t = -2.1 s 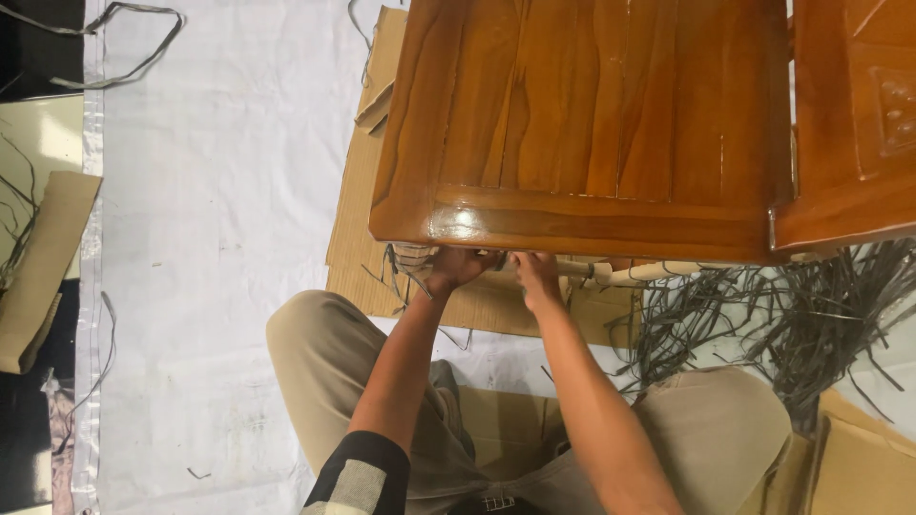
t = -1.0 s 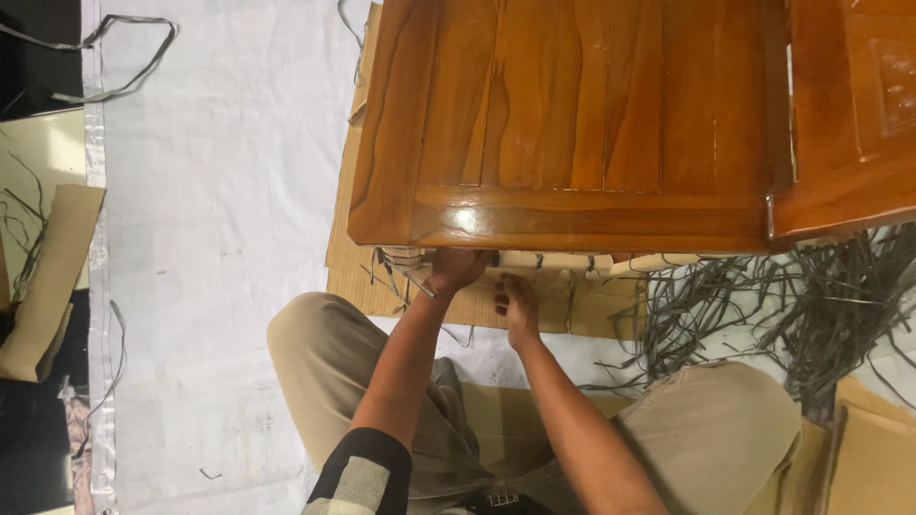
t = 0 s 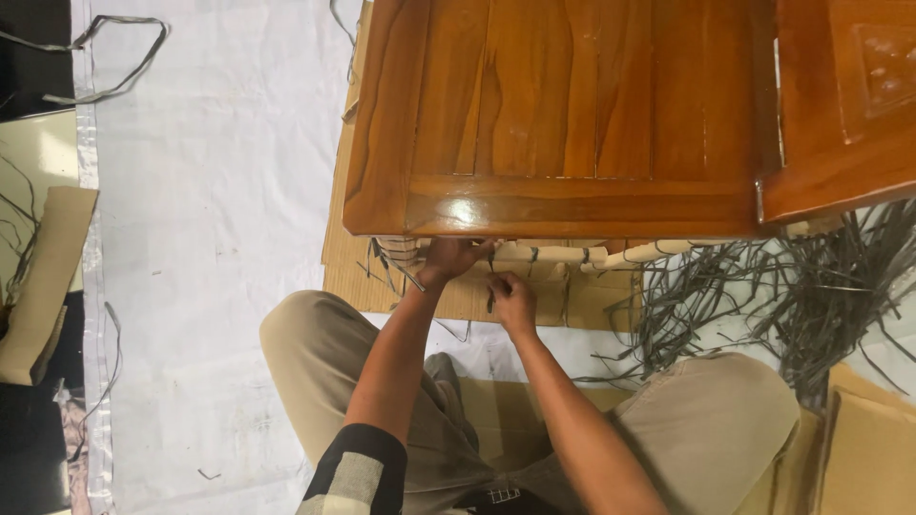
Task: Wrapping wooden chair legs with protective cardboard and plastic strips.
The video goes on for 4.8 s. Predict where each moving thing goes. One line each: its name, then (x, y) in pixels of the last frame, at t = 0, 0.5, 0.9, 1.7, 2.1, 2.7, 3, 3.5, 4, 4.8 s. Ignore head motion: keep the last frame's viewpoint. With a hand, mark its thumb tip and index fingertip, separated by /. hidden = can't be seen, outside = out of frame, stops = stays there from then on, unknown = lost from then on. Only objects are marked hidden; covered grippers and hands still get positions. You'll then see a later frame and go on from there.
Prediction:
left hand: (501, 245)/(484, 248) (493, 252)/(493, 246) (492, 256)/(494, 252) (498, 254)/(492, 249) (493, 252)/(492, 249) (500, 247)/(491, 249) (492, 241)/(481, 243) (484, 232)/(476, 238) (498, 244)/(489, 243) (485, 254)/(491, 245)
right hand: (489, 276)/(490, 283) (491, 277)/(490, 262) (494, 268)/(489, 263) (497, 261)/(496, 257) (500, 259)/(498, 260) (501, 254)/(503, 257) (495, 263)/(499, 262) (497, 269)/(498, 268) (505, 257)/(503, 253) (490, 255)/(490, 253)

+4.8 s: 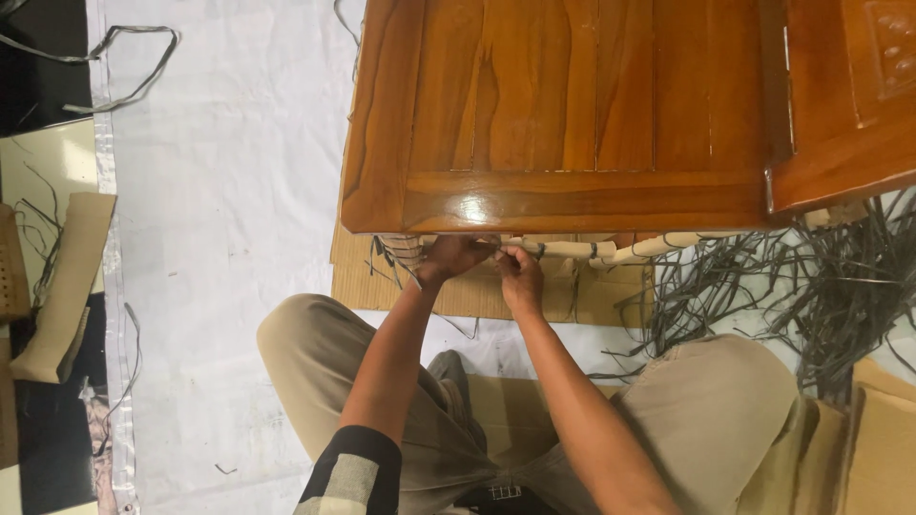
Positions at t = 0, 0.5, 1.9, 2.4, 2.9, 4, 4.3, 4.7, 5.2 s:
left hand: (492, 253)/(498, 245) (491, 256)/(490, 250) (491, 254)/(493, 247) (492, 254)/(497, 247) (492, 249)/(494, 241) (499, 249)/(495, 240) (525, 256)/(528, 250) (597, 331)/(606, 330) (583, 356)/(588, 358)
right hand: (497, 254)/(496, 253) (501, 254)/(504, 253) (498, 254)/(500, 252) (497, 255)/(499, 250) (499, 262)/(503, 265) (518, 288)/(520, 288) (551, 303)/(551, 302) (618, 322)/(622, 319) (652, 322)/(656, 319)

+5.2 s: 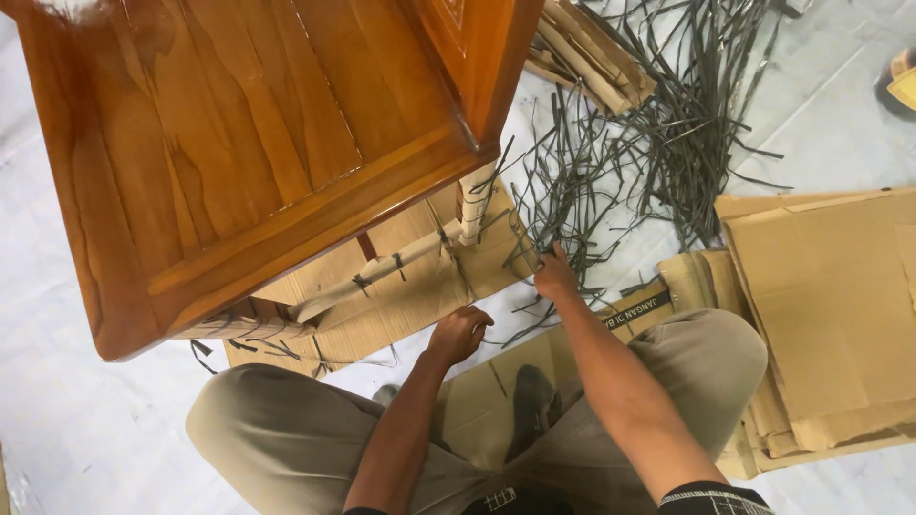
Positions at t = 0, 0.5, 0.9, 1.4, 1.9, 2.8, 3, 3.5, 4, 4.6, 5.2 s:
dark grey plastic strip: hidden (533, 261) (460, 287) (434, 309) (384, 325) (324, 332) (319, 320) (323, 313) (301, 328) (281, 330) (283, 304)
left hand: (482, 327)/(488, 327) (475, 318)/(482, 314) (462, 290)/(463, 302) (431, 305)/(434, 313) (388, 341)/(392, 335) (293, 309)/(286, 287) (310, 301)/(293, 281) (301, 285)/(304, 297) (271, 310)/(272, 309) (279, 322)/(279, 317) (282, 324)/(282, 321)
right hand: (541, 259)/(547, 253) (533, 268)/(532, 261) (462, 306)/(464, 295) (445, 305)/(440, 296) (377, 318)/(388, 312) (340, 351)/(343, 347) (306, 334)/(306, 325) (314, 322)/(311, 310) (318, 333)/(318, 336) (285, 338)/(290, 341) (280, 286)/(288, 291)

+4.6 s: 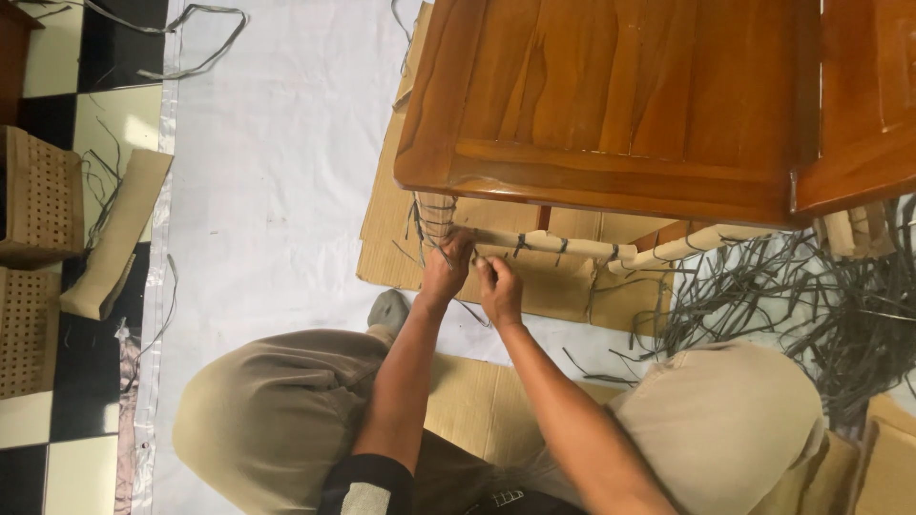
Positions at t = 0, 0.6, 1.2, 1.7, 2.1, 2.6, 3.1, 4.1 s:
dark grey plastic strip: (474, 252) (488, 232) (488, 233) (485, 234) (482, 235) (480, 260) (484, 247) (487, 249)
left hand: (474, 244)/(475, 239) (486, 248)/(487, 246) (489, 244)/(485, 232) (485, 239)/(479, 236) (484, 234)/(483, 229) (481, 231)/(485, 228) (483, 232)/(489, 226) (485, 239)/(491, 237)
right hand: (479, 260)/(475, 265) (491, 215)/(488, 223) (490, 255)/(486, 259) (498, 236)/(482, 235) (485, 251)/(476, 249) (481, 257)/(478, 260) (486, 271)/(481, 274) (485, 261)/(484, 254)

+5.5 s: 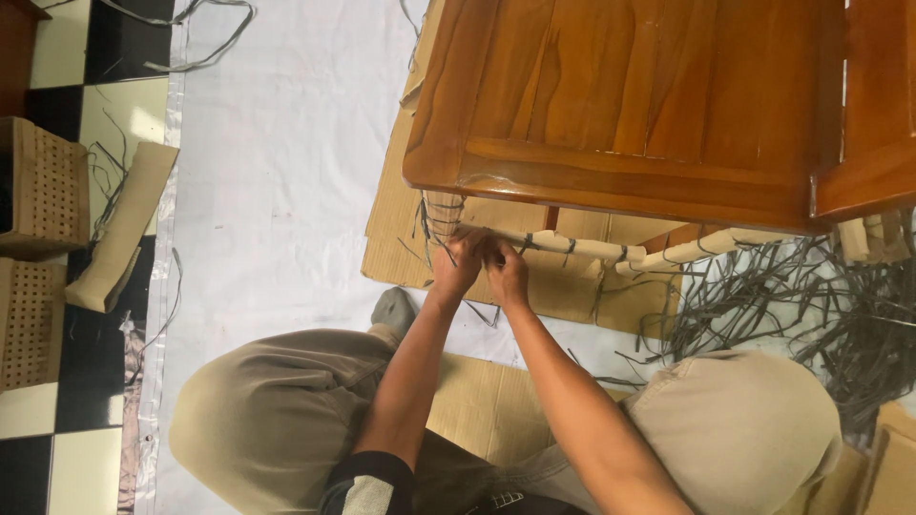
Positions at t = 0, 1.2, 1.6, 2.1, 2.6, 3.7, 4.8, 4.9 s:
left hand: (484, 239)/(488, 235) (485, 220)/(487, 220) (485, 216)/(487, 217) (486, 228)/(485, 217) stops

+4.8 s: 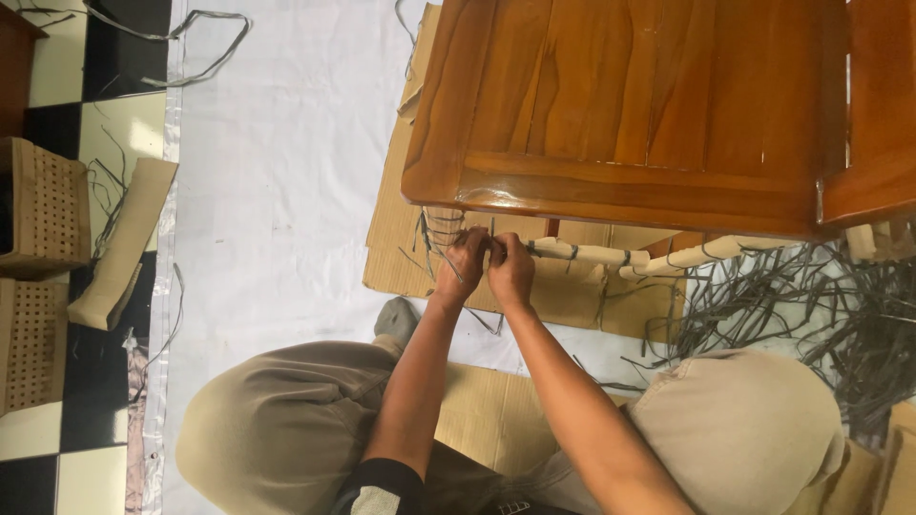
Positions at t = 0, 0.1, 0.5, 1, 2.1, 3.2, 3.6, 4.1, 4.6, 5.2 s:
left hand: (487, 239)/(490, 241) (488, 240)/(490, 241) (486, 239)/(491, 234) (485, 239)/(485, 235) (480, 233)/(478, 235) (486, 236)/(481, 232) (487, 241)/(489, 234) (493, 274)/(490, 239) (493, 314)/(496, 290) (494, 340)/(491, 330)
right hand: (494, 241)/(494, 245) (493, 244)/(491, 245) (487, 245)/(487, 247) (488, 240)/(488, 242) (487, 250)/(490, 254) (486, 272)/(487, 273) (489, 287)/(489, 286) (493, 302)/(493, 301) (501, 317)/(502, 316) (498, 330)/(496, 326)

